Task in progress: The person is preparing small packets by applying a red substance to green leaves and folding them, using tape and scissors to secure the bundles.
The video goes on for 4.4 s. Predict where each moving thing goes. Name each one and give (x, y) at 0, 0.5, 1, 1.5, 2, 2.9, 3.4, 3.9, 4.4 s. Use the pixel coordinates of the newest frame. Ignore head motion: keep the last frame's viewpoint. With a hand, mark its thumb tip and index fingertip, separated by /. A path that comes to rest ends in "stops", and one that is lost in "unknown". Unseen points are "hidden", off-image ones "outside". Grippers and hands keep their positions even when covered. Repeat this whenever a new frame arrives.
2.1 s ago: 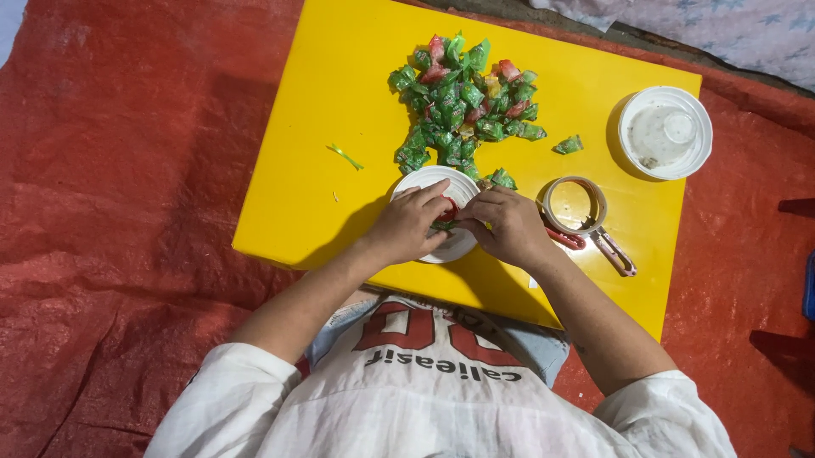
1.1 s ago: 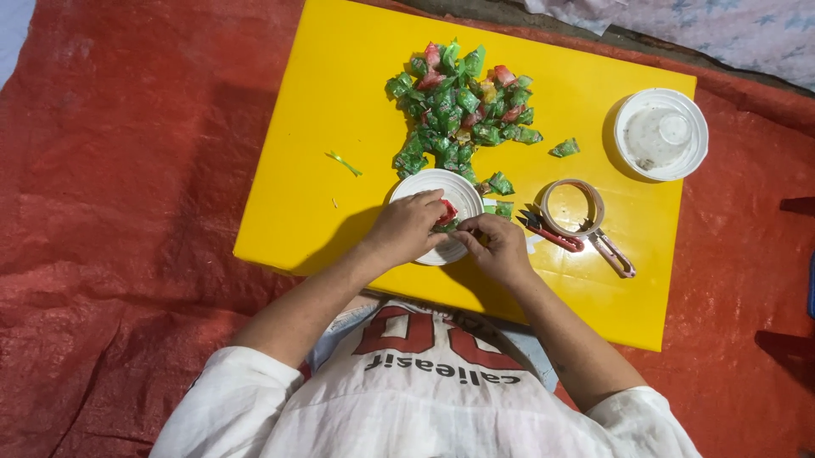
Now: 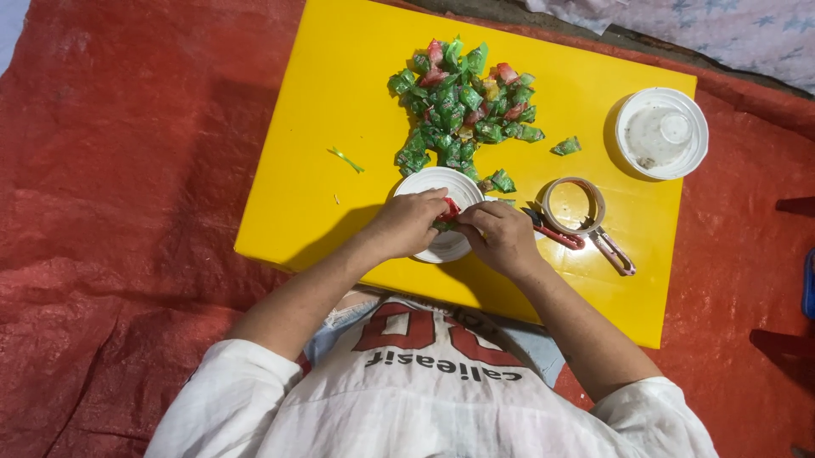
white plastic bowl: (438, 215) (438, 214) (439, 216) (437, 218) (421, 220) (436, 216) (438, 222) stops
red and green packet cluster: (448, 214) (447, 213) (449, 215) (444, 218) (421, 220) (438, 217) (443, 220) stops
left hand: (434, 232)/(446, 212) (431, 233)/(444, 214) (433, 235)/(447, 216) (441, 240)/(449, 201) (424, 242)/(419, 193) (426, 237)/(439, 195) (426, 243)/(440, 198) (431, 246)/(436, 213) (426, 243)/(442, 203)
right hand: (459, 222)/(459, 219) (461, 233)/(466, 230) (465, 235)/(466, 230) (464, 243)/(466, 215) (452, 244)/(449, 219) (443, 238)/(453, 209) (437, 242)/(448, 222) (446, 243)/(450, 225) (442, 252)/(452, 221)

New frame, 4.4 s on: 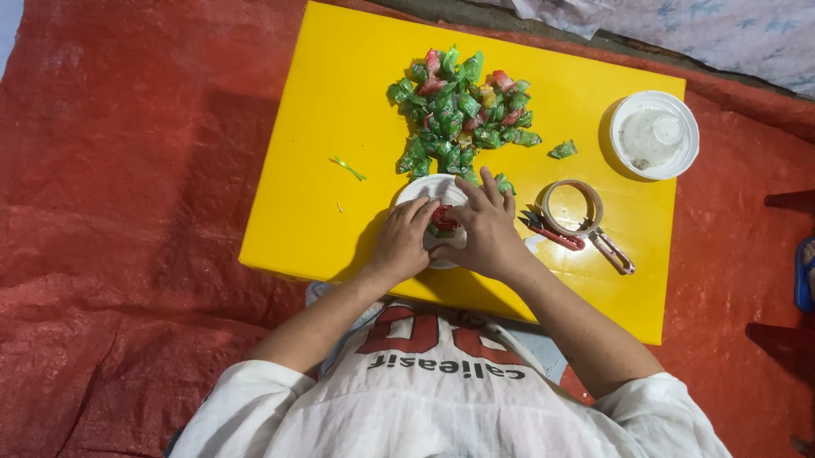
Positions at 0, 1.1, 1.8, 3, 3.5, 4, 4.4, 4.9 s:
white plastic bowl: (438, 221) (433, 219) (417, 224) (426, 219) stops
red and green packet cluster: (443, 221) (436, 218) (417, 224) (429, 214) stops
small green wrapped packet: hidden hidden hidden (452, 226) (447, 228) (391, 192) (391, 201) (412, 210)
roll of tape: (572, 209) (572, 209) (572, 209) (572, 209) (572, 209) (572, 209) (560, 205) (534, 226)
left hand: (423, 242)/(438, 202) (437, 247)/(427, 208) (407, 250)/(409, 204) (444, 247)/(444, 220) (442, 245)/(445, 217) (391, 203)/(395, 189) (390, 206)/(397, 198) (414, 211)/(420, 206)
right hand: (439, 250)/(448, 220) (443, 215)/(449, 190) (416, 165)/(409, 160) (472, 232)/(458, 204) (463, 237)/(455, 209) (525, 216)/(524, 205) (533, 220)/(539, 207) (544, 232)/(555, 198)

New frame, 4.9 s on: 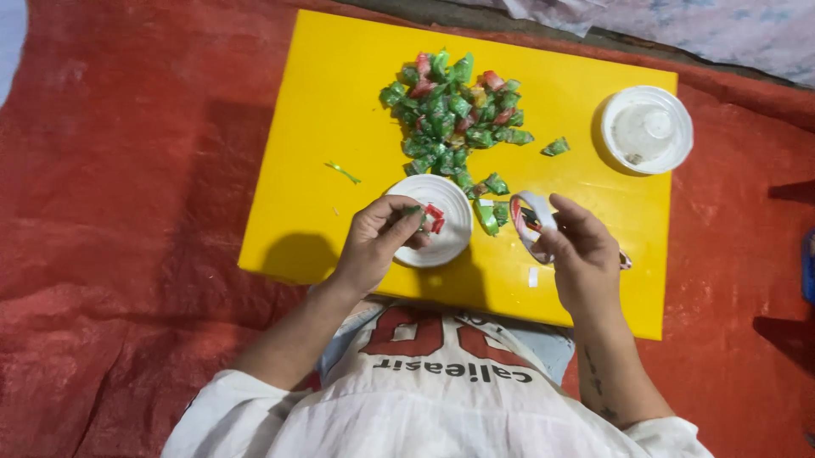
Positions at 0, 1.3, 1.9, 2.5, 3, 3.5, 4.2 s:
small green wrapped packet: (411, 214) (443, 247) (472, 218) hidden hidden hidden hidden
roll of tape: (534, 226) hidden (503, 248) (515, 243) (516, 241) (515, 241) (522, 240)
left hand: (414, 215)/(420, 209) (475, 254)/(478, 237) (467, 240)/(480, 202) (478, 242)/(498, 208) stops
right hand: (545, 232)/(555, 197) (488, 248)/(482, 239) (505, 239)/(502, 228) (497, 240)/(498, 233) (499, 238)/(503, 230) stops

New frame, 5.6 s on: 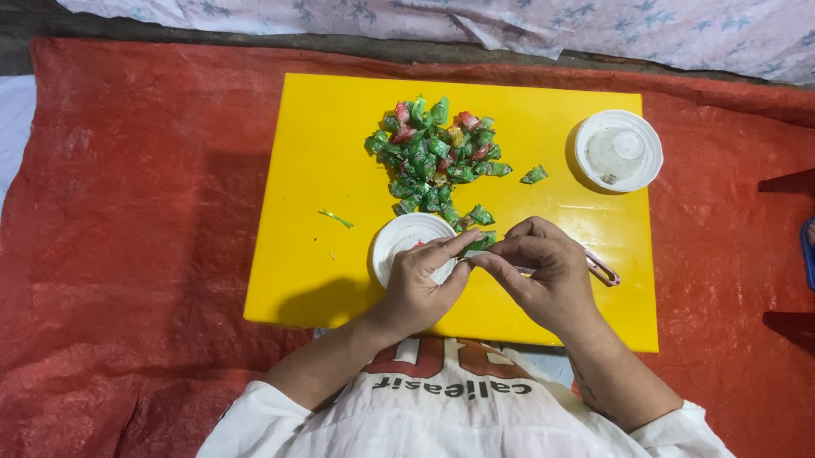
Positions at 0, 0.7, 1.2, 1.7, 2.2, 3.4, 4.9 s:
small green wrapped packet: hidden hidden hidden hidden (470, 250) (438, 238) (457, 239)
roll of tape: (499, 263) (503, 263) (504, 262) (501, 265) hidden (472, 226) (492, 239)
red thread snips: hidden hidden hidden hidden hidden (516, 250) (478, 281)
left hand: (462, 267)/(481, 233) (461, 261)/(477, 237) (462, 257)/(474, 242) (460, 262)/(473, 251) (471, 269)/(472, 259) (432, 222)/(441, 223) (454, 244)/(466, 242)
right hand: (484, 259)/(488, 254) (485, 260)/(489, 253) (487, 264)/(490, 246) (488, 263)/(489, 251) (485, 264)/(489, 252) (524, 264)/(526, 243) (494, 268)/(465, 276)

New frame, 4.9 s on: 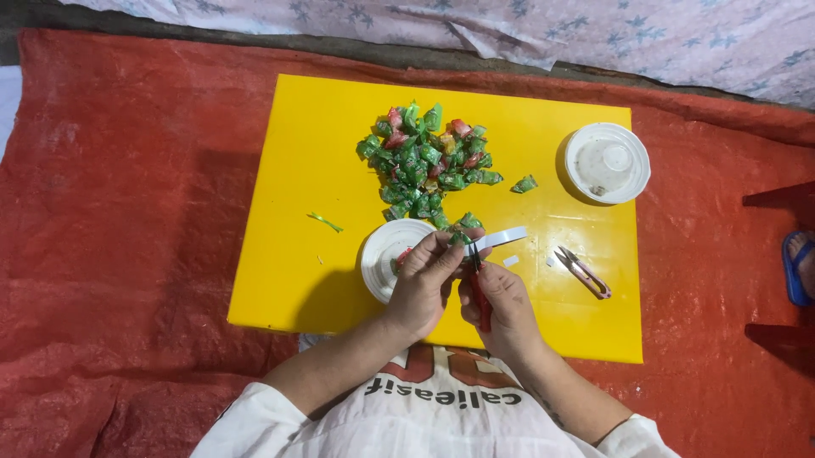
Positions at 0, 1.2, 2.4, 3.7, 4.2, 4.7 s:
small green wrapped packet: (460, 239) (446, 233) (473, 254) (463, 254) (465, 255) (462, 242)
roll of tape: (495, 240) (505, 231) (535, 218) stops
red thread snips: (479, 282) hidden (541, 259) stops
left hand: (457, 245)/(468, 243) (444, 234)/(451, 235) (466, 271)/(476, 246) (455, 259)/(464, 246) (460, 263)/(465, 257) (450, 251)/(459, 253)
right hand: (494, 269)/(465, 277) (514, 248)/(526, 226) (485, 258)/(480, 239) (476, 267)/(492, 249) (476, 268)/(482, 255) (476, 261)/(478, 243)

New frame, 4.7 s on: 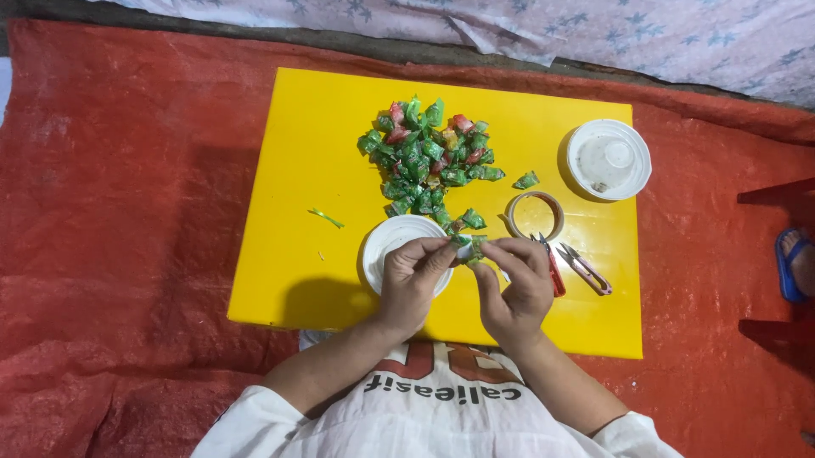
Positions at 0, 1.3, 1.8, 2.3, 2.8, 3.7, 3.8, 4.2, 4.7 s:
small green wrapped packet: (462, 242) (465, 252) (468, 254) (470, 255) (471, 255) (467, 244) (464, 241) (441, 231) (438, 234)
small white tape backing strip: (463, 252) hidden hidden hidden hidden (481, 248) (482, 246) hidden hidden
left hand: (451, 251)/(459, 253) (459, 264)/(457, 251) (459, 265)/(459, 252) (458, 264)/(460, 255) (460, 264)/(462, 254) (463, 262)/(467, 234) (459, 260)/(466, 231) (442, 251)/(436, 216) (437, 251)/(438, 219)
right hand: (476, 261)/(479, 243) (477, 271)/(466, 258) (483, 271)/(468, 259) (485, 270)/(468, 259) (489, 270)/(471, 260) (493, 253)/(479, 250) (501, 251)/(487, 249) (507, 278)/(507, 268) (445, 247)/(447, 229)

